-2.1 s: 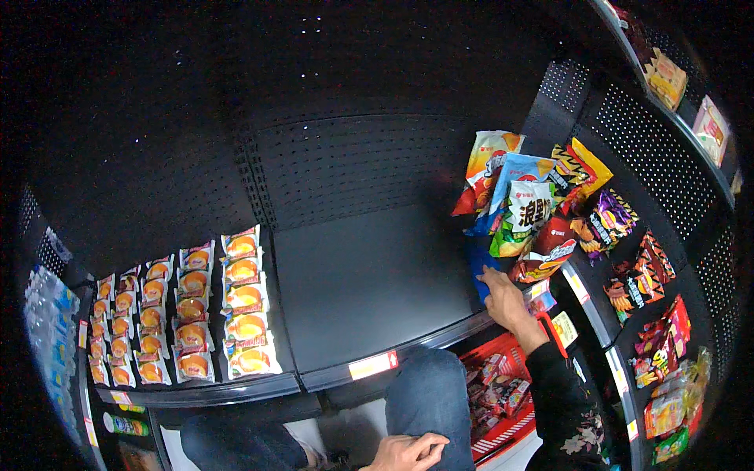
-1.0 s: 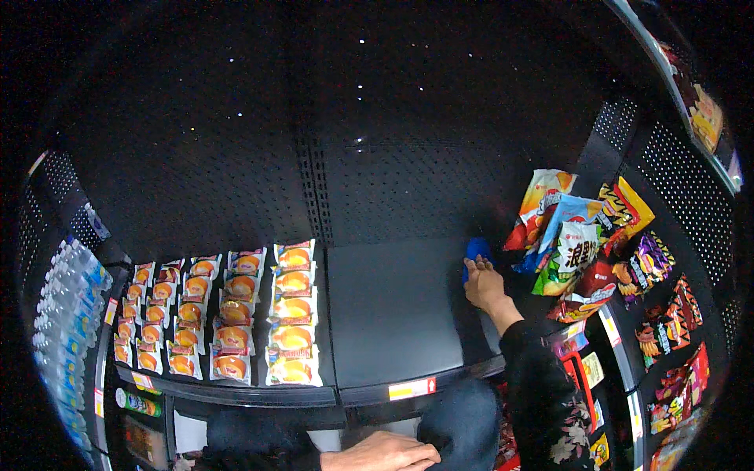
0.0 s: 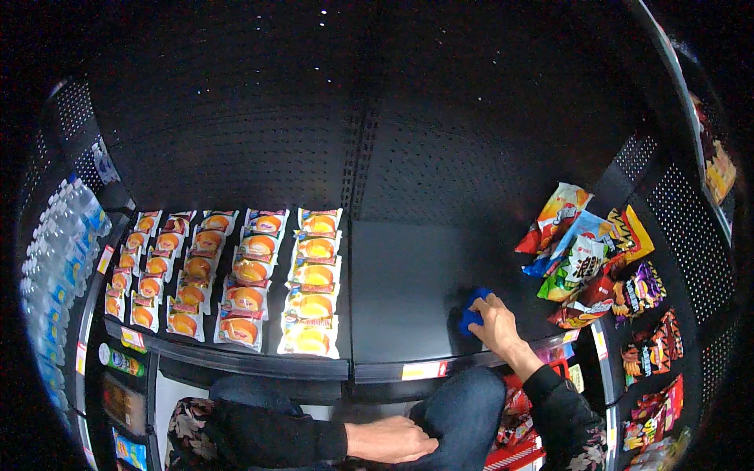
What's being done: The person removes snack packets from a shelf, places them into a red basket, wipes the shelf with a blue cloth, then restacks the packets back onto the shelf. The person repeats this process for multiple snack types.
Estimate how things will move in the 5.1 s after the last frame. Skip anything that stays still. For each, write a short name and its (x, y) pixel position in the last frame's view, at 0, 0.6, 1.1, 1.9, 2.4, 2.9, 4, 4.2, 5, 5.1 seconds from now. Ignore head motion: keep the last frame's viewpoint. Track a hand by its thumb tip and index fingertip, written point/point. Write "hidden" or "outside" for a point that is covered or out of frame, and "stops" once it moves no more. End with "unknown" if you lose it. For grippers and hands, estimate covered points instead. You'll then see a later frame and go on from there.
blue cloth: (472, 311) (412, 122) (389, 214) (419, 219) (482, 167) (500, 180) (409, 225) (375, 224) (369, 247) (369, 257)
left hand: (427, 457)/(417, 450) (413, 459)/(417, 451) (416, 459)/(405, 451) (411, 452)/(395, 449) (404, 455)/(397, 454) (393, 455)/(392, 454) (404, 463)/(393, 462) (410, 463)/(393, 461) (403, 461)/(399, 455) (406, 459)/(401, 453)
right hand: (472, 325)/(473, 309) (402, 134)/(420, 116) (388, 215)/(402, 207) (423, 218)/(437, 212) (480, 176)/(495, 167) (500, 180)/(514, 176) (408, 234)/(410, 222) (377, 233)/(376, 222) (374, 264)/(361, 257) (375, 276)/(362, 269)

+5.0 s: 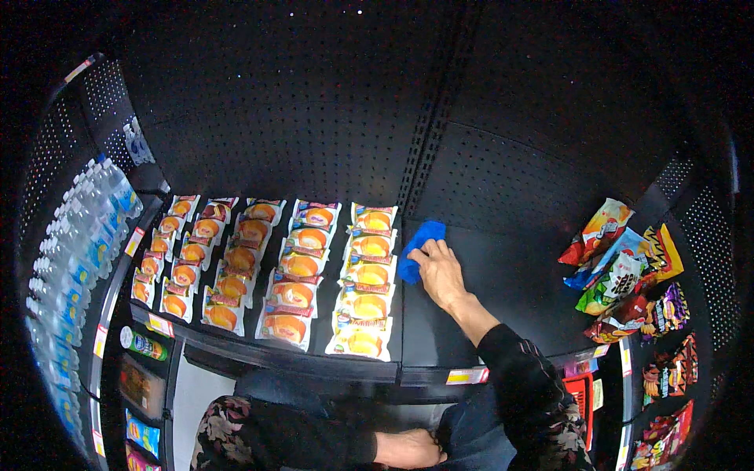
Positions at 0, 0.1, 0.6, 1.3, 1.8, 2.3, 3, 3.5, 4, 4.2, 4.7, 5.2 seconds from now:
blue cloth: (419, 247) (419, 258) (423, 324) (525, 335) (597, 400) (571, 382) (558, 385) stops
red and black snack packet: hidden hidden hidden hidden hidden hidden hidden (541, 438) (547, 428) (575, 423) (589, 348) (475, 238)
left hand: (430, 463)/(426, 457) (434, 462)/(429, 455) (432, 460)/(430, 454) (441, 431)/(438, 426) (436, 426)/(432, 421) (427, 423)/(423, 421) (430, 425)/(425, 421) (436, 434)/(426, 433) (447, 437)/(438, 434) (465, 426)/(454, 427) (512, 356)/(514, 326) (448, 252)/(435, 232)
right hand: (424, 265)/(411, 256) (425, 277)/(412, 269) (426, 345)/(414, 336) (525, 328)/(522, 316) (594, 381)/(596, 378) (571, 382)/(566, 380) (525, 416)/(524, 410) (521, 446)/(516, 454) (545, 439)/(541, 444) (577, 434)/(574, 438) (616, 338)/(610, 339) (507, 213)/(503, 215)

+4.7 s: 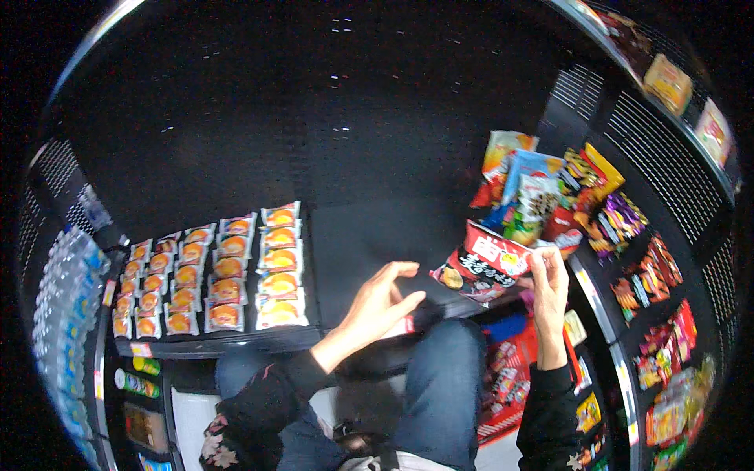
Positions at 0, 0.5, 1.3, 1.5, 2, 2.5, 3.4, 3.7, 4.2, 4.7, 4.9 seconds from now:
red and black snack packet: (483, 264) (354, 203) (346, 190) (346, 189) (348, 190) (346, 180) stops
red and black snack packet: hidden hidden hidden hidden hidden hidden (498, 359) (497, 358) (512, 363) (551, 322) (510, 274)
left hand: (418, 296)/(412, 268) (348, 226)/(337, 214) (336, 218)/(328, 207) (337, 217)/(329, 203) (340, 221)/(326, 205) (382, 257)/(386, 261) (427, 360)/(453, 328) (423, 358)/(446, 327) (428, 359)/(447, 328) (431, 326)/(435, 292) (431, 313)/(425, 265)
right hand: (534, 253)/(529, 256) (386, 175)/(385, 178) (361, 211)/(371, 199) (361, 212)/(367, 198) (363, 213)/(368, 196) (414, 194)/(407, 195) (495, 374)/(495, 379) (486, 363)/(495, 374) (525, 368)/(528, 376) (588, 321)/(589, 321) (563, 268)/(561, 269)

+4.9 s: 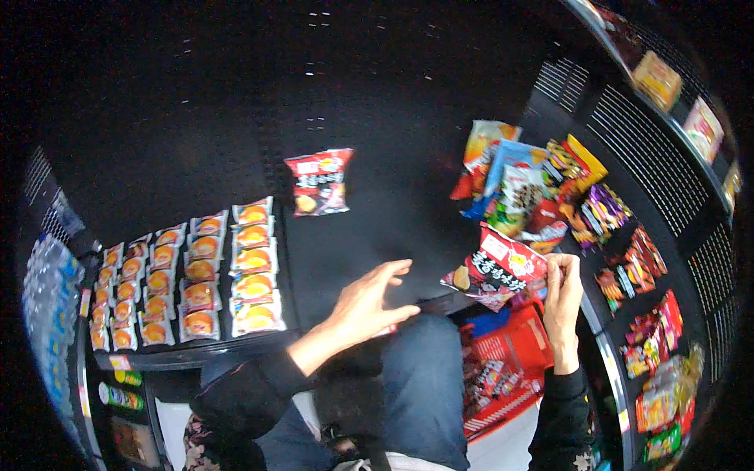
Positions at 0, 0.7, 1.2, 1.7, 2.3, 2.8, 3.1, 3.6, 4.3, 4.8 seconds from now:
red and black snack packet: (496, 268) (334, 202) (327, 202) (324, 200) stops
red and black snack packet: hidden hidden hidden hidden hidden hidden hidden hidden (473, 368) (518, 313)
left hand: (415, 312)/(407, 261) (328, 230)/(317, 215) (316, 227)/(298, 210) (310, 229)/(299, 212) (295, 220)/(289, 213) (286, 230)/(296, 241) (297, 242)/(304, 251) (298, 246)/(307, 254) (307, 249)/(317, 257) (352, 271)/(357, 265)
right hand: (551, 262)/(549, 263) (376, 177)/(378, 170) (353, 212)/(357, 196) (348, 219)/(351, 204) (363, 215)/(366, 200) (490, 315)/(487, 310) (450, 360)/(459, 364) (441, 354)/(449, 363) (473, 365)/(472, 381) (558, 314)/(563, 315)

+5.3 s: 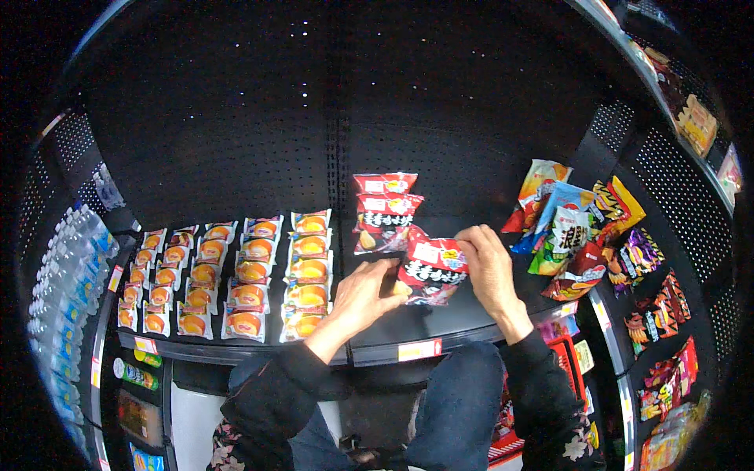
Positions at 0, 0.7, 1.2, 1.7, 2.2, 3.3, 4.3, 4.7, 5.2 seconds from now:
red and black snack packet: (432, 268) (393, 242) (393, 244) (395, 235) stops
red and black snack packet: hidden hidden hidden hidden hidden (508, 399) (417, 281) (399, 270) (401, 269)
left hand: (403, 297)/(393, 263) (373, 266)/(365, 254) (369, 266)/(363, 258) (360, 266)/(355, 252) (408, 315)/(400, 320) (451, 381)/(466, 367) (396, 308)/(382, 275) (380, 294)/(365, 271) (378, 292)/(363, 274)
right hand: (464, 244)/(462, 242) (422, 231)/(429, 205) (415, 263)/(416, 252) (421, 253)/(422, 240) (536, 361)/(529, 360) (510, 407)/(516, 410) (445, 258)/(444, 255) (424, 250)/(431, 232) (415, 273)/(417, 266)

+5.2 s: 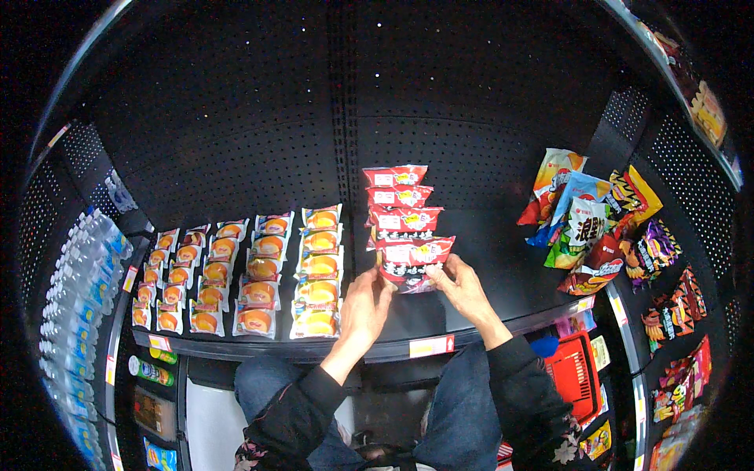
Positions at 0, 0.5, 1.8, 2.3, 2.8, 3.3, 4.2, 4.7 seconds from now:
red and black snack packet: hidden hidden (488, 425) (492, 421) (539, 378) (533, 310) (416, 293) (417, 292)
left hand: (390, 287)/(375, 269) (389, 286)/(377, 274) (463, 402)/(480, 384) (461, 401)/(476, 385) (460, 391)/(471, 378) (447, 350)/(443, 318) (396, 319)/(376, 295) (397, 323)/(377, 298)
right hand: (427, 267)/(429, 260) (428, 265)/(429, 262) (493, 424)/(496, 428) (486, 420)/(490, 422) (552, 399)/(556, 398) (578, 302)/(581, 298) (452, 272)/(460, 254) (433, 312)/(446, 287)

